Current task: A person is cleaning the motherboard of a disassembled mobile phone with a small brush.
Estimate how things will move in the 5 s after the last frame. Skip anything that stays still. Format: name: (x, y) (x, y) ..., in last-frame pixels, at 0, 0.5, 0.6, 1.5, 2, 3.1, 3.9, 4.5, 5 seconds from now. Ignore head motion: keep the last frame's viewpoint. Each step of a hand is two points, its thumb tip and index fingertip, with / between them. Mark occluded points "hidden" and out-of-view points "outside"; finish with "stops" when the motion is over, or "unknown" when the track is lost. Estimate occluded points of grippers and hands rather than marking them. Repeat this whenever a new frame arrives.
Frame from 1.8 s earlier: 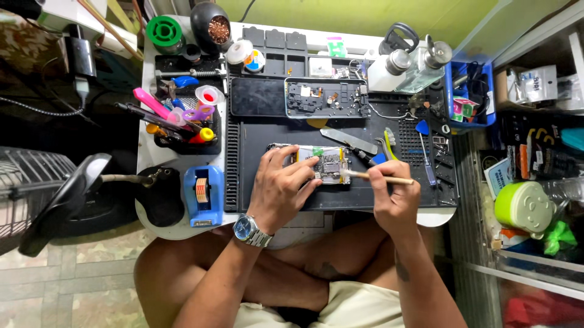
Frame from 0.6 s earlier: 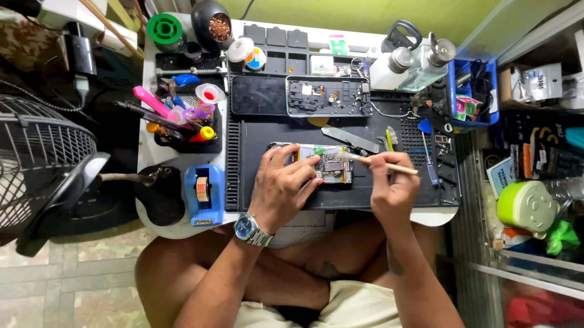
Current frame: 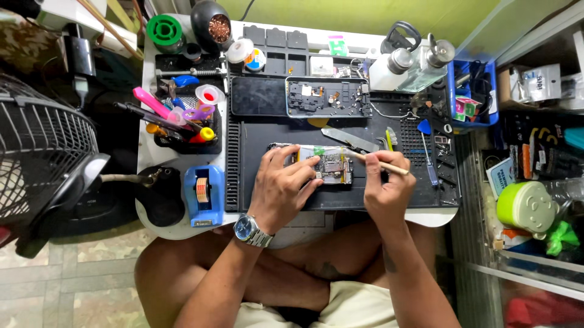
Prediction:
small wooden-handled brush: (376, 162) (371, 162) (365, 164) (366, 163) (384, 161) (367, 177) (374, 166) (369, 168) (382, 168)
right hand: (371, 154)/(371, 160) (366, 157)/(367, 163) (361, 158)/(362, 163) (363, 158)/(365, 163) (381, 154)/(381, 160) (362, 175)/(367, 174) (370, 165)/(386, 165) (367, 166)/(379, 168) (379, 167)/(391, 169)

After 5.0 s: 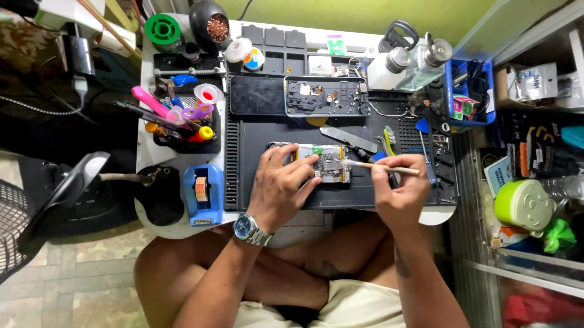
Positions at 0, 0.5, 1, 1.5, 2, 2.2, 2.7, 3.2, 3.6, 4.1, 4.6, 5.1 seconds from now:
small wooden-handled brush: (381, 167) (391, 163) (378, 164) (383, 169) (382, 178) (379, 181) (392, 177) (368, 169) (373, 166) (370, 168) (369, 168) (376, 165)
left hand: (319, 178)/(309, 175) (320, 178)/(311, 175) (315, 175)/(313, 167) (312, 171)/(304, 168) (333, 179)/(316, 159) (338, 185)/(320, 156) (316, 177)/(322, 159) stops
right hand: (377, 165)/(389, 167) (388, 162)/(401, 163) (376, 162)/(379, 164) (382, 166)/(385, 167) (381, 174)/(385, 175) (380, 177)/(383, 178) (390, 175)/(394, 176) (368, 168)/(371, 168) (371, 165)/(380, 167) (366, 166)/(377, 167) (364, 166)/(376, 169) (374, 164)/(385, 167)

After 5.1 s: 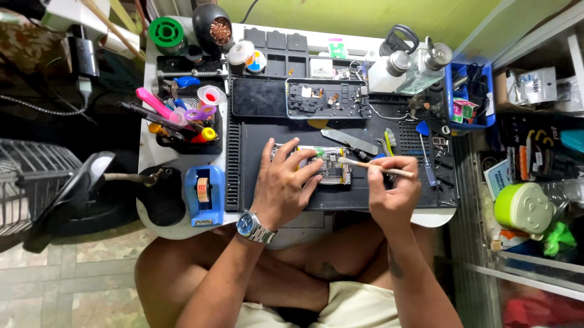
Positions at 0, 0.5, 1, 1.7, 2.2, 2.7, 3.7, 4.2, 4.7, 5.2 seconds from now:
small wooden-handled brush: (376, 167) (368, 170) (370, 169) (376, 167) (363, 176) (364, 178) (365, 185) (371, 185) (381, 184) (385, 181)
right hand: (375, 166)/(385, 169) (365, 167)/(377, 170) (368, 167)/(377, 169) (372, 166)/(384, 169) (357, 171)/(367, 178) (358, 173)/(369, 181) (362, 181)/(372, 187) (368, 181)/(378, 187) (378, 181)/(388, 187) (383, 179)/(395, 183)

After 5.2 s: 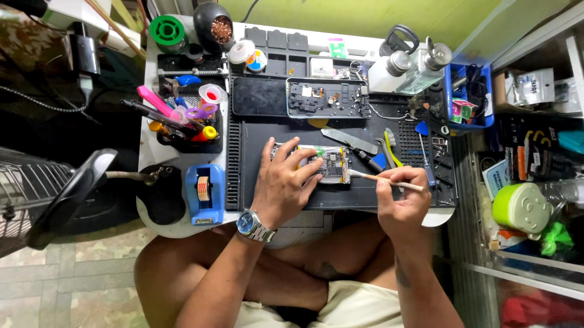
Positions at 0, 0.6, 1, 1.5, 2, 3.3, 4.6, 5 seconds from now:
small wooden-handled brush: (385, 180) (380, 175) (375, 165) (379, 163) (373, 166) (374, 169) (377, 163) (376, 164)
right hand: (384, 178)/(395, 182) (379, 171)/(391, 177) (373, 163)/(383, 169) (378, 162)/(389, 164) (370, 163)/(380, 169) stops

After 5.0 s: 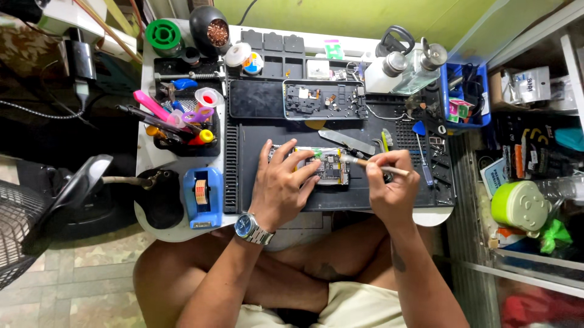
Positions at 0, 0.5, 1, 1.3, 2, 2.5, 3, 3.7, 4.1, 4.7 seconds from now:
small wooden-handled brush: (374, 165) (364, 163) (366, 164) (360, 164) (359, 173) (359, 179) (357, 178) (375, 184) (362, 186) (369, 184)
right hand: (372, 163)/(378, 169) (361, 161)/(369, 165) (363, 161)/(371, 166) (358, 163)/(366, 168) (356, 172)/(363, 178) (354, 172)/(361, 178) (353, 178)/(361, 183) (367, 181)/(376, 187) (360, 183)/(366, 185) (367, 179)/(373, 179)

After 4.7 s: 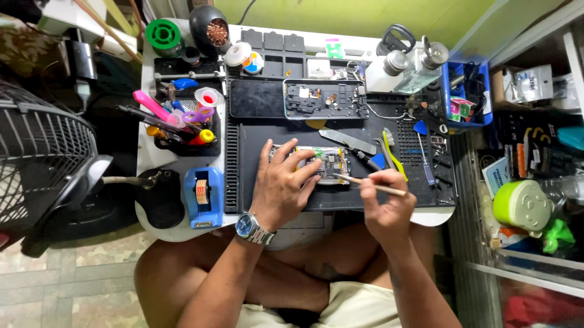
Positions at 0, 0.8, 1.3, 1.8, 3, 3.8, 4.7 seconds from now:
right hand: (368, 179)/(373, 178) (368, 177)/(375, 182) (364, 179)/(368, 184) (370, 178)/(376, 185) (365, 174)/(372, 180) (362, 174)/(366, 181) (356, 182)/(355, 184)

